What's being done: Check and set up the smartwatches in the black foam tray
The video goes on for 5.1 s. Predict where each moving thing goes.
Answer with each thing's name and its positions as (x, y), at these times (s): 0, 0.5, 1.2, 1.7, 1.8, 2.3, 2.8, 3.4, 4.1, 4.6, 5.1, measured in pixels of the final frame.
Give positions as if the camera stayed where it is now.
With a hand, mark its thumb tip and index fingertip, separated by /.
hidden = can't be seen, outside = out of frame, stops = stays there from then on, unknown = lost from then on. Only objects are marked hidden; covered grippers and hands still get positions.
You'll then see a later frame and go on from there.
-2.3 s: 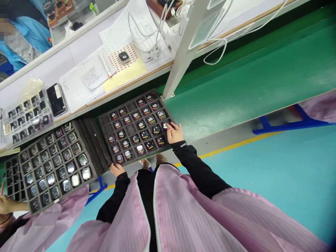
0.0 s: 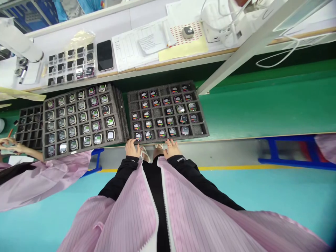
left hand: (138, 146)/(135, 140) (138, 147)/(138, 140) (138, 146)/(137, 139) (137, 145)/(136, 138) (137, 145)/(136, 138) (138, 145)/(136, 138) (137, 146)/(136, 137) (140, 136)/(136, 130) (140, 134)/(135, 127) (139, 133)/(134, 127) (138, 133)/(133, 128)
right hand: (165, 151)/(164, 143) (151, 150)/(147, 141) (161, 148)/(161, 141) (171, 144)/(170, 139) (174, 143)/(174, 137) (175, 144)/(173, 139) (163, 145)/(160, 139) (151, 138)/(147, 128) (164, 134)/(161, 128) (176, 133)/(173, 128) (184, 131)/(184, 127)

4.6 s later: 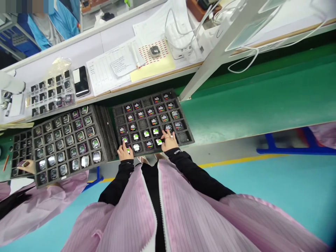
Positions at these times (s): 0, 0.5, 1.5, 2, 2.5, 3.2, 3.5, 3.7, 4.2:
left hand: (129, 147)/(123, 142) (127, 148)/(122, 143) (124, 145)/(117, 142) (122, 142)/(117, 141) (122, 142)/(120, 141) (121, 136)/(118, 131) stops
right hand: (164, 144)/(160, 139) (171, 141)/(170, 137) (160, 157)/(151, 149) (184, 130)/(184, 125) (190, 129)/(188, 127) (173, 125)/(170, 117) (168, 128)/(167, 119) (164, 130)/(161, 120) (155, 137)/(148, 126)

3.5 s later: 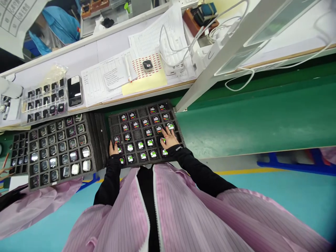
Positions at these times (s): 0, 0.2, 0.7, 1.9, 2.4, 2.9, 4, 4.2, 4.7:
right hand: (161, 140)/(161, 130) (157, 142)/(155, 131) (147, 148)/(142, 136) (133, 140)/(131, 127) (146, 137)/(148, 124) (129, 142)/(126, 129) (157, 130)/(162, 118) (154, 131)/(158, 121) (161, 126)/(167, 117)

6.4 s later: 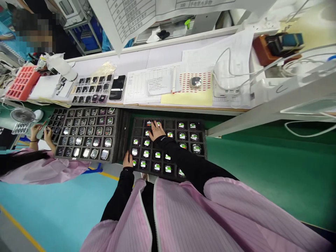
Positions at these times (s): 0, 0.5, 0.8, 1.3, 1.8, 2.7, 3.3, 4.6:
left hand: (130, 155)/(129, 150) (130, 158)/(129, 153) (131, 158)/(128, 152) (129, 159)/(128, 153) (130, 162)/(128, 155) (139, 171)/(129, 155) (138, 171)/(128, 154) (136, 162)/(132, 150)
right hand: (149, 132)/(151, 123) (155, 139)/(159, 131) (169, 144)/(174, 136) (148, 134)/(151, 123) (159, 137)/(165, 128) (147, 134)/(151, 124) (189, 150)/(198, 144) (204, 171)/(205, 168)

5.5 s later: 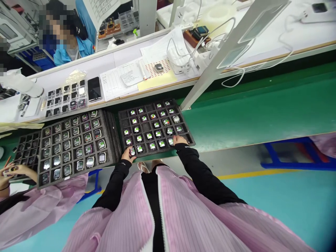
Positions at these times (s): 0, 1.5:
purple square smartwatch: (132, 151) (219, 77)
purple square smartwatch: (171, 141) (191, 109)
left hand: (135, 157)/(133, 147) (162, 131)/(157, 124)
right hand: (174, 137)/(173, 139) (169, 128)/(162, 122)

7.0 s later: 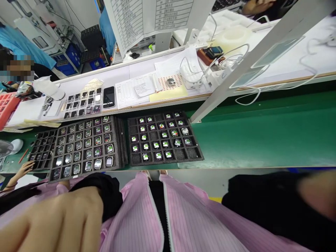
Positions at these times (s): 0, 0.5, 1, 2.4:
purple square smartwatch: hidden (158, 133) (165, 131) (168, 117)
purple square smartwatch: hidden (174, 133) (179, 131) (190, 118)

